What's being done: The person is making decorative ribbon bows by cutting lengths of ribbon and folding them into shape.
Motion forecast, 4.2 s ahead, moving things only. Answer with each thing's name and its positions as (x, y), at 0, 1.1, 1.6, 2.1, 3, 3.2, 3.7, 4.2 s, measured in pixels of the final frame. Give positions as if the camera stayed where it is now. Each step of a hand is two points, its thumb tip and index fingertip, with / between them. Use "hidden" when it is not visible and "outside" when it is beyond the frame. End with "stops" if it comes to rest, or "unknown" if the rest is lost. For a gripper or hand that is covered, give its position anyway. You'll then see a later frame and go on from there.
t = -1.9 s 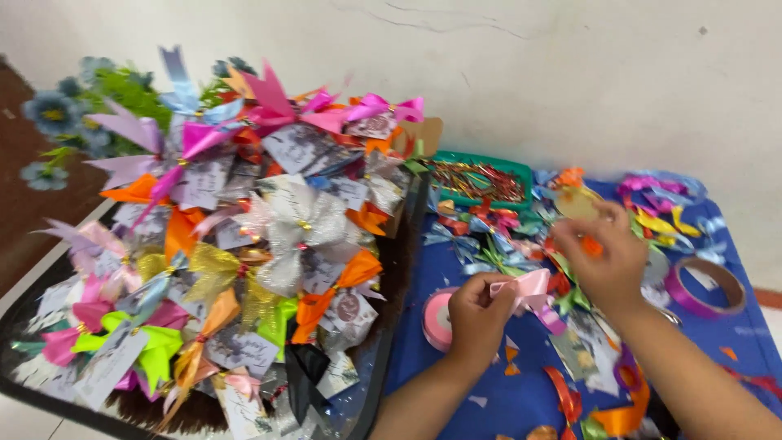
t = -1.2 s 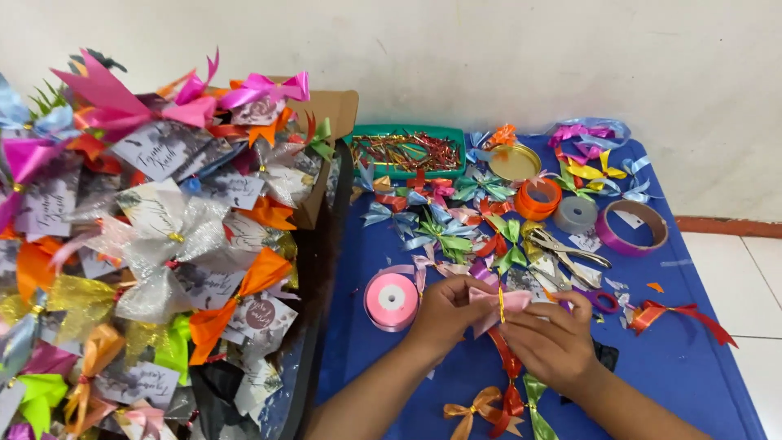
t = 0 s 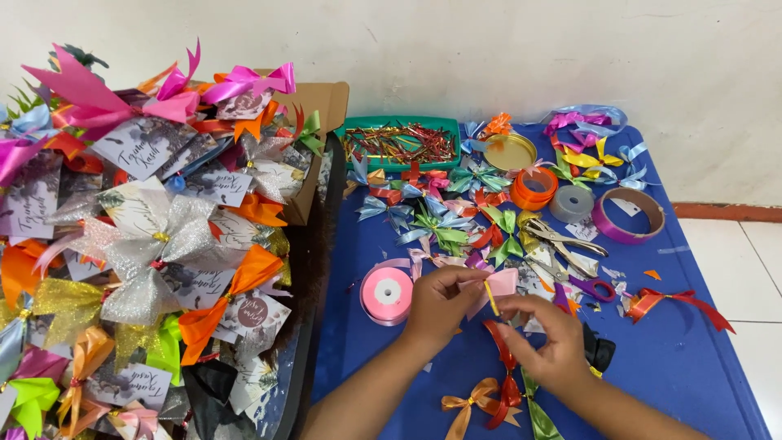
light pink ribbon bow: (494, 291) (498, 292) (507, 315) (523, 332) (524, 332) (521, 332) (504, 313) (511, 324)
gold twist tie: (490, 297) (490, 289) (499, 310) (501, 324) hidden hidden (504, 308) (505, 317)
left hand: (477, 288)/(486, 276) (480, 287)/(489, 273) (491, 306)/(501, 294) (495, 322)/(508, 315) (495, 328)/(509, 329) (494, 328)/(509, 330) (489, 316)/(503, 304) (491, 326)/(502, 325)
right hand: (500, 332)/(499, 303) (500, 308)/(490, 300) (512, 328)/(510, 312) (516, 332)/(515, 317) (525, 308)/(516, 308) stops

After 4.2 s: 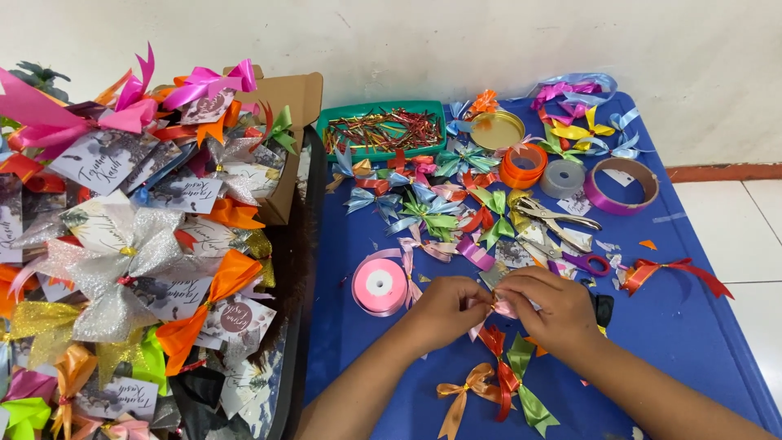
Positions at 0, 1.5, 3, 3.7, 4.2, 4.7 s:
light pink ribbon bow: (499, 307) (488, 277) (499, 287) (501, 346) (499, 346) (490, 299)
gold twist tie: (492, 301) (482, 282) hidden (493, 340) (497, 343) (493, 296)
left hand: (479, 310)/(490, 308) (472, 281)/(479, 268) (483, 288)/(489, 281) (478, 337)/(487, 310) (484, 337)/(491, 316) (488, 307)/(482, 292)
right hand: (508, 285)/(499, 287) (495, 307)/(490, 293) (506, 288)/(497, 278) (503, 346)/(502, 331) (504, 332)/(500, 330) (506, 292)/(504, 288)

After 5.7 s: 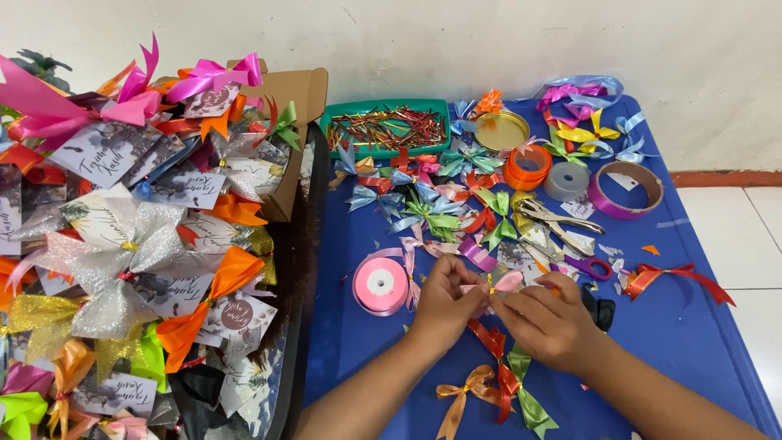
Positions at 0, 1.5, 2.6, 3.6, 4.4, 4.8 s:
light pink ribbon bow: (496, 287) (487, 280) (487, 382) (496, 292) (490, 299) (505, 298)
gold twist tie: (490, 284) (489, 279) (487, 382) hidden hidden (500, 302)
left hand: (482, 290)/(465, 278) (483, 279)/(464, 267) (474, 370)/(491, 345) (486, 298)/(492, 283) (490, 301)/(482, 280) (493, 298)/(479, 285)
right hand: (502, 306)/(498, 304) (501, 289)/(494, 289) (499, 372)/(489, 366) (502, 293)/(495, 285) (504, 306)/(500, 297) (508, 306)/(503, 311)

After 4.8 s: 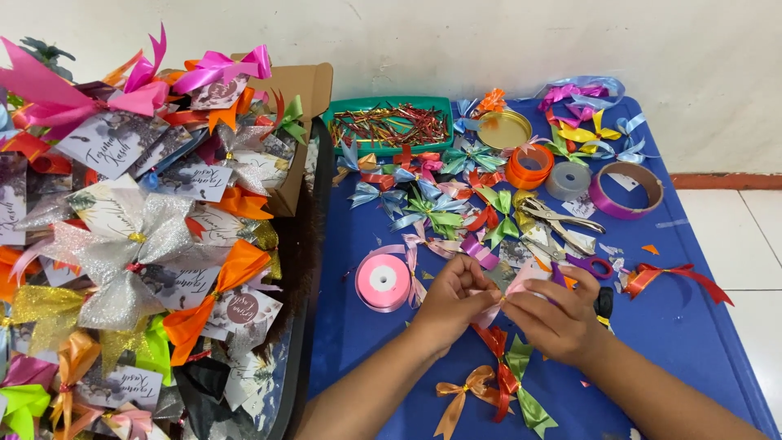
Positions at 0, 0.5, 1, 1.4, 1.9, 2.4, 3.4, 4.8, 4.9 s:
light pink ribbon bow: (507, 296) (501, 282) (496, 283) (494, 288) (497, 295) (502, 313) (498, 286) (494, 298) (494, 299)
gold twist tie: (502, 299) (497, 287) (494, 279) (493, 285) (498, 293) (500, 315) (494, 286) hidden hidden
left hand: (495, 295)/(481, 283) (488, 288)/(475, 272) (486, 283)/(488, 269) (484, 286)/(486, 278) (487, 294)/(488, 282) (488, 311)/(496, 295) (488, 287)/(480, 260) (504, 306)/(505, 301) (506, 307)/(507, 302)
right hand: (510, 304)/(505, 308) (499, 303)/(507, 290) (504, 294)/(506, 289) (502, 297)/(500, 286) (506, 300)/(502, 291) (506, 320)/(499, 311) (526, 291)/(520, 261) (511, 302)/(513, 294) (514, 302)/(516, 297)

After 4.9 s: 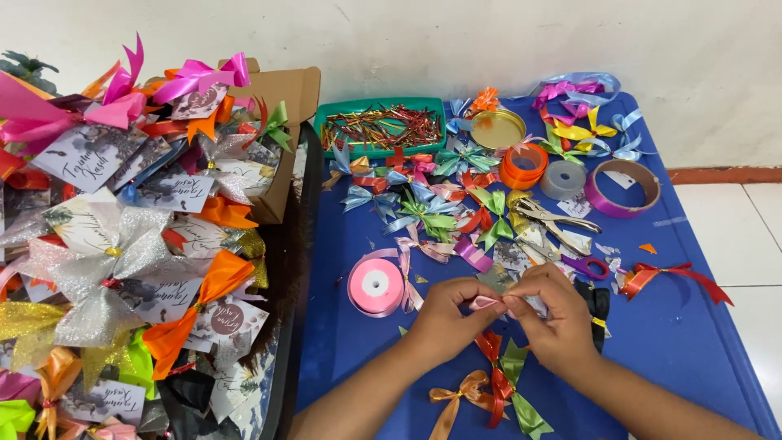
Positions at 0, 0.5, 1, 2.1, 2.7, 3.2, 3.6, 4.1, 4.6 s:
light pink ribbon bow: (487, 302) (491, 310) (492, 311) (482, 284) (451, 254) (459, 259) (462, 264) (465, 270) (467, 289)
gray-green printed card: (496, 279) (496, 279) (496, 279) (496, 279) (494, 279) (520, 242) (541, 229) (545, 234) (545, 234)
left hand: (499, 311)/(500, 305) (501, 316)/(498, 315) (500, 318)/(496, 319) (477, 284)/(478, 292) (451, 251)/(454, 253) (456, 258)/(460, 260) (462, 264)/(461, 260) (462, 270)/(459, 259) (468, 283)/(472, 274)
right hand: (508, 305)/(509, 300) (508, 304)/(512, 302) (507, 301)/(513, 302) (538, 267)/(530, 268) (497, 297)/(508, 269) (540, 253)/(531, 252) (557, 239)/(571, 207) (514, 324)/(519, 274) (529, 308)/(533, 280)

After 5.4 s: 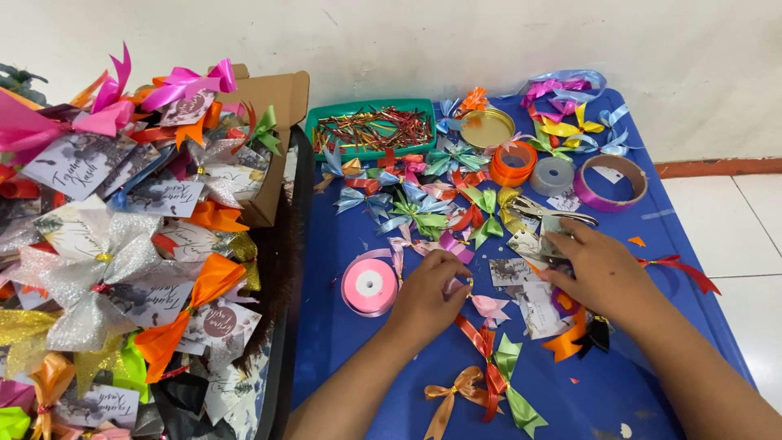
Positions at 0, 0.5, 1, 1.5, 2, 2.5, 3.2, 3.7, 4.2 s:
light pink ribbon bow: (481, 303) (487, 307) (488, 303) (489, 301) (491, 302) (488, 301) (487, 291) (474, 280) (475, 293)
small white gift tag: hidden hidden hidden (454, 216) (467, 194) (462, 201) (475, 184) (529, 240) (526, 244)
left hand: (466, 292)/(468, 279) (476, 295)/(470, 284) (479, 309)/(468, 281) (477, 306)/(470, 282) (472, 306)/(470, 280) (471, 303)/(469, 281) (468, 294)/(468, 285) (464, 288)/(467, 276) (456, 302)/(471, 290)
right hand: (547, 276)/(550, 235) (522, 253)/(519, 238) (445, 222)/(476, 198) (451, 217)/(461, 202) (474, 202)/(465, 179) (472, 195)/(469, 191) (488, 195)/(488, 203) (539, 256)/(530, 273) (537, 267)/(530, 251)

